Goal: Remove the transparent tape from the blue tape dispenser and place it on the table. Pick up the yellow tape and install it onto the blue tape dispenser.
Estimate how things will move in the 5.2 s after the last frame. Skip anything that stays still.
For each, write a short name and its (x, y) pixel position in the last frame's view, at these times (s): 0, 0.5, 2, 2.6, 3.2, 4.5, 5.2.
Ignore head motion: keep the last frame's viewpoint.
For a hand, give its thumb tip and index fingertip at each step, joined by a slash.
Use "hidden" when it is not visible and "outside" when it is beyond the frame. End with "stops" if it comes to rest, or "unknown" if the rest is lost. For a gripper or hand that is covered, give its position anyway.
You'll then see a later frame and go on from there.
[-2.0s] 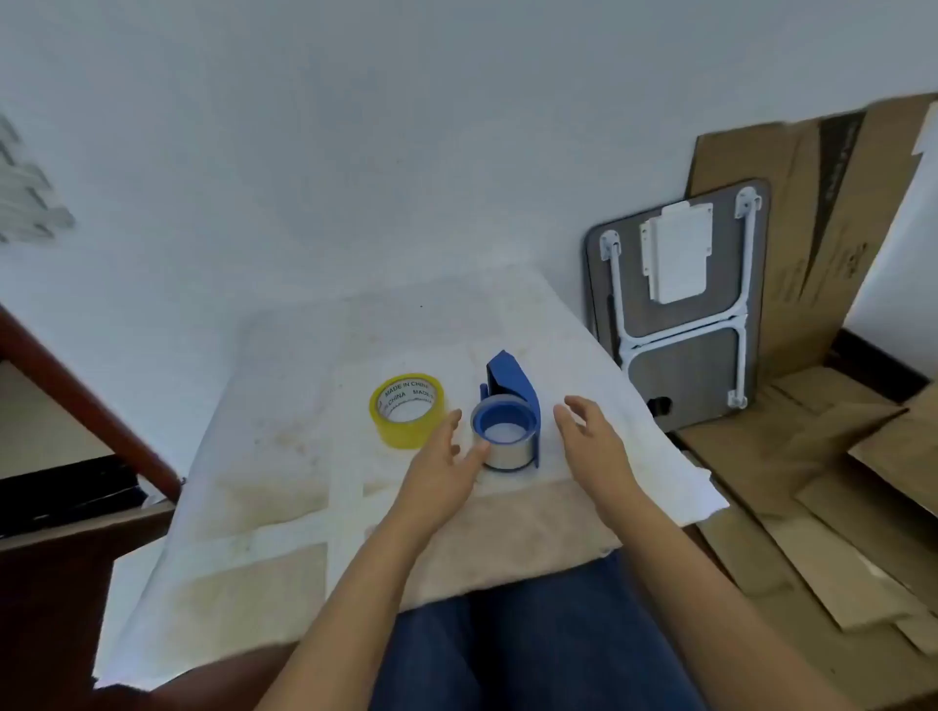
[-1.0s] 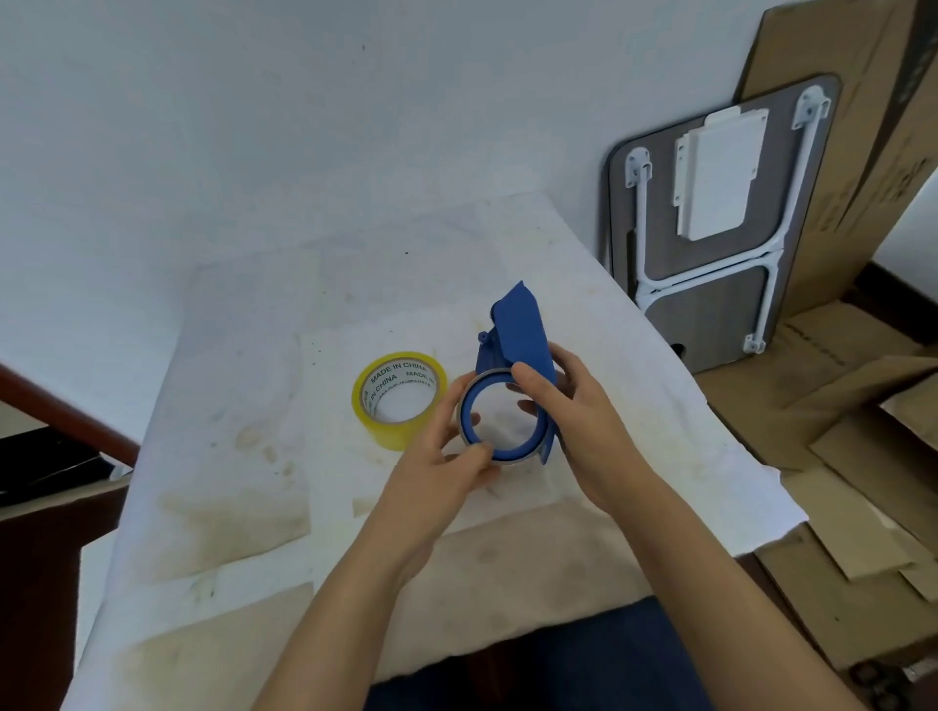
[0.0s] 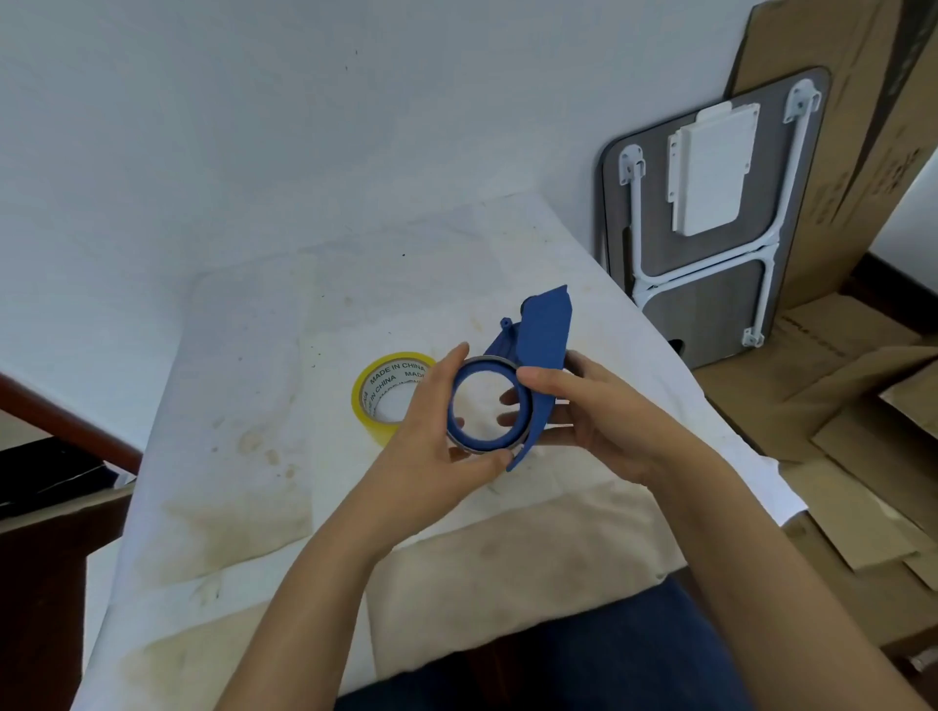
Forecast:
blue tape dispenser: (528, 364) (524, 363) (489, 321) (500, 334) (549, 369) (521, 387) (508, 389)
transparent tape roll: (487, 406) (478, 409) (304, 331) (304, 344) (304, 357) stops
yellow tape roll: (393, 396) (393, 396) (393, 396) (393, 396) (406, 396) (445, 408) (446, 414)
left hand: (510, 450)/(466, 339) (509, 458)/(493, 344) (347, 351)/(283, 290) (338, 354)/(287, 287) (445, 421)/(380, 335) (486, 461)/(408, 354) (492, 454)/(410, 357)
right hand: (517, 377)/(517, 360) (512, 384)/(515, 356) (506, 292)/(502, 296) (516, 307)/(513, 311) (568, 337)/(549, 340) (523, 374)/(523, 374) (519, 378)/(501, 382)

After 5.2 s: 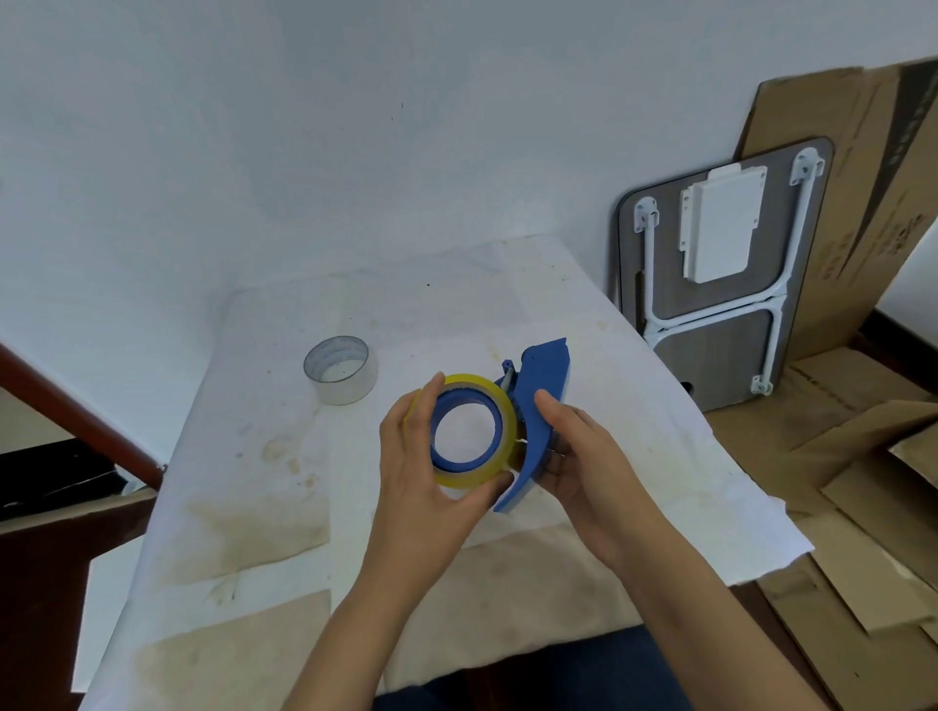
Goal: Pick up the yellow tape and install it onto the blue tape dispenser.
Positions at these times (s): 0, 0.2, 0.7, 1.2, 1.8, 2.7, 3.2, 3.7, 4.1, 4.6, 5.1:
blue tape dispenser: (528, 410) (531, 411) (527, 424) (522, 396) (512, 377) (514, 387) (516, 386) (512, 392) stops
yellow tape roll: (467, 431) (471, 431) (470, 464) (489, 457) (485, 444) (495, 456) (500, 458) (498, 466) (498, 470) (491, 467) (493, 463)
left hand: (509, 472)/(439, 375) (512, 476)/(445, 375) (433, 418)/(476, 436) (499, 436)/(497, 459) (506, 449)/(495, 450) (512, 461)/(510, 457) (517, 454)/(512, 446) (509, 444)/(508, 440) (525, 448)/(511, 440) (508, 450)/(509, 444) (509, 466)/(508, 441)
right hand: (540, 400)/(519, 406) (544, 401)/(520, 405) (545, 408)/(514, 409) (559, 386)/(568, 361) (525, 384)/(530, 376) (548, 377)/(553, 378) (544, 372)/(548, 371) (546, 368)/(546, 368) (540, 371)/(541, 366) (533, 371)/(520, 350) (531, 365)/(536, 367)

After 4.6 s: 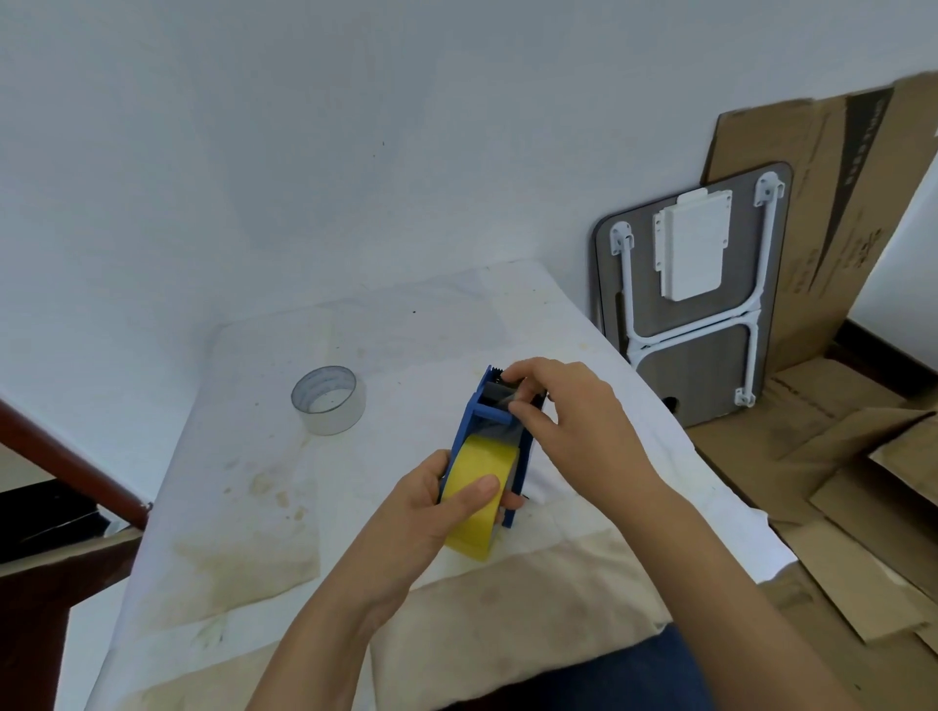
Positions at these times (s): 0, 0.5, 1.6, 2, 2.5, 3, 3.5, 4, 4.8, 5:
blue tape dispenser: (492, 422) (493, 420) (497, 459) (486, 459) (484, 459) (485, 462) (497, 460) (498, 451) (484, 435) (477, 431)
yellow tape roll: (479, 493) (480, 489) (493, 535) (484, 535) (486, 531) (488, 532) (496, 532) (488, 521) (469, 507) (466, 505)
left hand: (494, 475)/(496, 469) (495, 492)/(495, 466) (516, 499)/(486, 436) (502, 495)/(481, 442) (503, 493)/(470, 429) (499, 481)/(467, 429) (514, 462)/(481, 422) (504, 439)/(491, 410) (475, 422)/(482, 398) (469, 411)/(477, 400)
right hand: (516, 396)/(502, 376) (514, 390)/(518, 393) (520, 391)/(506, 399) (494, 407)/(492, 398) (491, 408)/(493, 402) (490, 394)/(493, 399) (512, 372)/(516, 378) (525, 382)/(516, 372) (507, 394)/(501, 384) (516, 375)/(490, 355)

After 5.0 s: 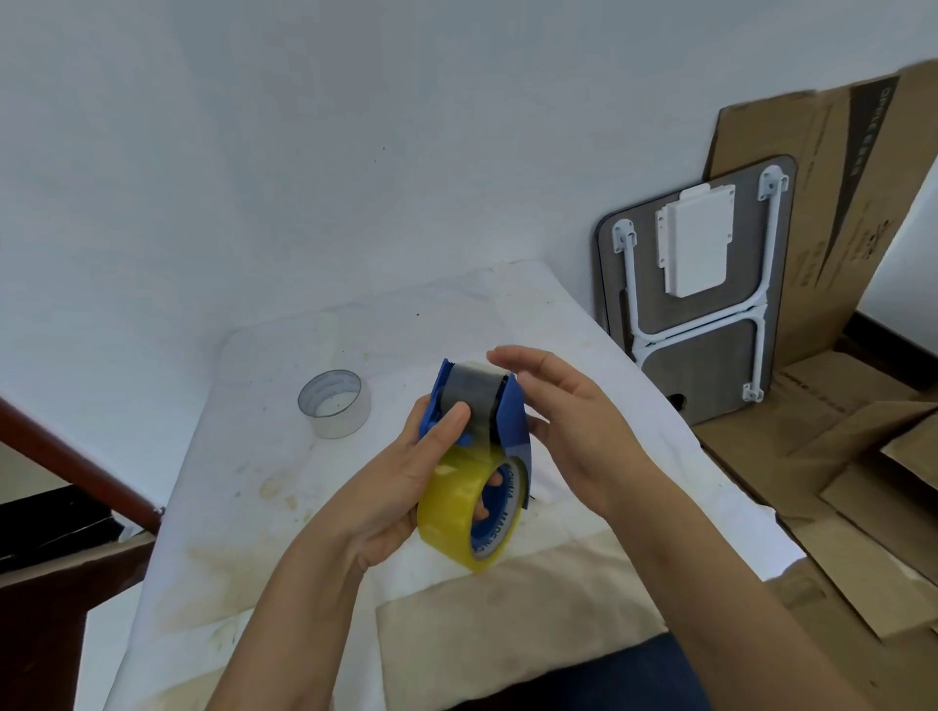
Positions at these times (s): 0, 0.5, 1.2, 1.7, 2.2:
blue tape dispenser: (481, 432) (472, 431) (466, 420) (470, 377) (457, 358)
yellow tape roll: (471, 506) (474, 501) (468, 481) (489, 421) (472, 392)
left hand: (471, 413)/(480, 401) (449, 400)/(501, 440) (470, 457)/(440, 398) (438, 397)/(408, 372) (403, 376)/(412, 372)
right hand: (518, 376)/(492, 356) (475, 452)/(464, 370) (490, 437)/(472, 356) (489, 382)/(463, 323) (471, 360)/(460, 325)

